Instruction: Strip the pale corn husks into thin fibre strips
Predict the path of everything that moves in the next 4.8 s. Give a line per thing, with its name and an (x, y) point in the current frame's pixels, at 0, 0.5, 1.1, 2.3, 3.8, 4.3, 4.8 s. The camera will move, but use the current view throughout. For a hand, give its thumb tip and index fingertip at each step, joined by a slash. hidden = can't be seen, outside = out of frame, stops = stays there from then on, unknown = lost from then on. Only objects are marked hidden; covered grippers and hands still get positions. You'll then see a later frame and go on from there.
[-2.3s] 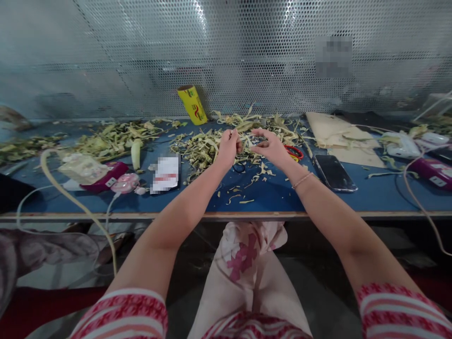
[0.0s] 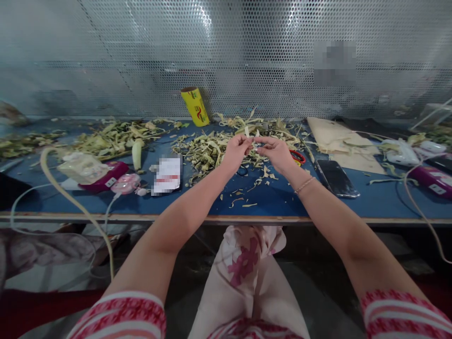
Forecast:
thin pale corn husk strip: (249, 137) (252, 141) (255, 140) (256, 145) (258, 141) (255, 144) (256, 148)
left hand: (254, 136)/(249, 144) (255, 139)/(250, 146) (259, 140)/(256, 145) (257, 144)/(255, 145) (256, 140)/(253, 145) (256, 141)/(252, 147) (258, 148)/(255, 152)
right hand: (253, 149)/(251, 140) (257, 148)/(256, 136) (263, 146)/(259, 138) (258, 149)/(256, 149) (261, 140)/(261, 143) (258, 146)/(256, 143) (259, 145)/(256, 144)

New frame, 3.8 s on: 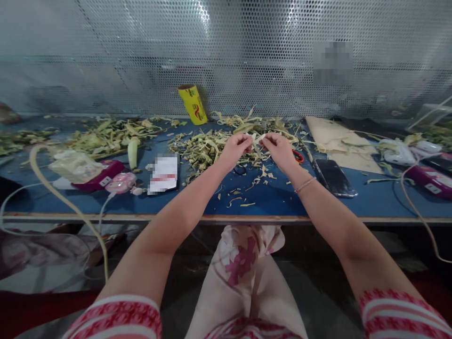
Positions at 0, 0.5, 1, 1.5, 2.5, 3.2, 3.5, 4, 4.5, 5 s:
thin pale corn husk strip: (256, 139) (254, 143) (255, 147) stops
left hand: (254, 138)/(252, 144) (255, 140)/(250, 146) (256, 147)/(253, 151) (261, 143)/(256, 150) (262, 146)/(259, 151) (262, 143)/(255, 151) (259, 142)/(256, 149) (257, 143)/(254, 149) stops
right hand: (260, 139)/(260, 142) (256, 145)/(254, 142) (257, 144)/(255, 143) (256, 144)/(256, 141) (258, 139)/(259, 146) (257, 139)/(260, 143) (256, 140)/(261, 145) (254, 144)/(260, 148) stops

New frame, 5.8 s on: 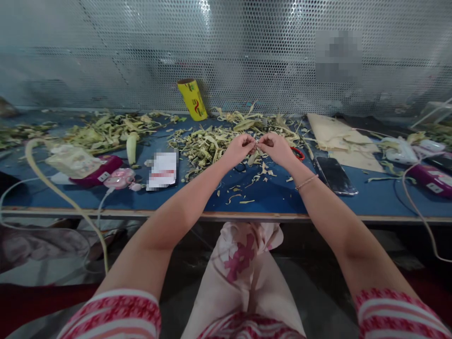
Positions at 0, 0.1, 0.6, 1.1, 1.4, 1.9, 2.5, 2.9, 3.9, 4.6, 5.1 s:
thin pale corn husk strip: (256, 145) (257, 145) (258, 144) (257, 142) (258, 143) (258, 143) (258, 143) (258, 141) (259, 136) (257, 140) (260, 142)
left hand: (254, 143)/(254, 145) (255, 143)/(254, 146) (256, 145)/(255, 143) (256, 144)/(254, 140) (259, 142)/(255, 143) (259, 141)/(258, 144) (255, 145)/(255, 145) (257, 143)/(257, 145) (261, 140)/(259, 146) stops
right hand: (256, 145)/(260, 146) (255, 145)/(260, 147) (258, 141)/(261, 144) (258, 142)/(261, 142) (258, 141)/(261, 142) (256, 141)/(261, 142) (257, 138)/(260, 142) (257, 137)/(260, 140) (258, 138)/(260, 141) (258, 136)/(258, 139) (259, 141)/(262, 137)

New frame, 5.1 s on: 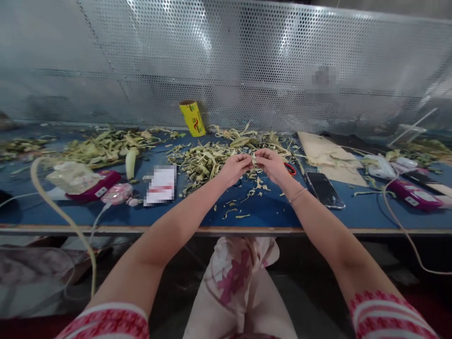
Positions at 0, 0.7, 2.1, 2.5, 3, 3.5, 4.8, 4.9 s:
right hand: (252, 158)/(255, 154) (254, 160)/(255, 155) (251, 155)/(254, 158) (251, 152)/(253, 156) (257, 146)/(262, 152) (255, 147)/(257, 154) (255, 148)/(259, 155) (252, 150)/(255, 155)

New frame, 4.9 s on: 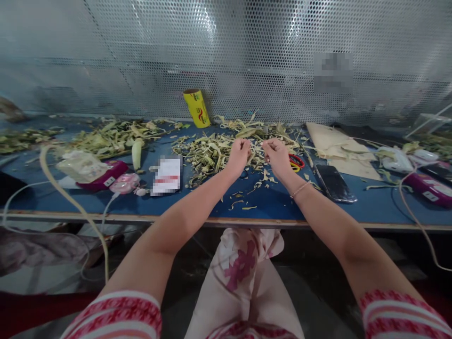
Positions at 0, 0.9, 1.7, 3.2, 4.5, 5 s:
left hand: (251, 139)/(248, 145) (263, 146)/(258, 152) (259, 150)/(256, 144) (255, 148)/(255, 151) unknown
right hand: (260, 140)/(264, 146) (263, 143)/(265, 147) (258, 142)/(261, 152) (253, 149)/(261, 151) (257, 143)/(265, 149) (261, 140)/(269, 147)

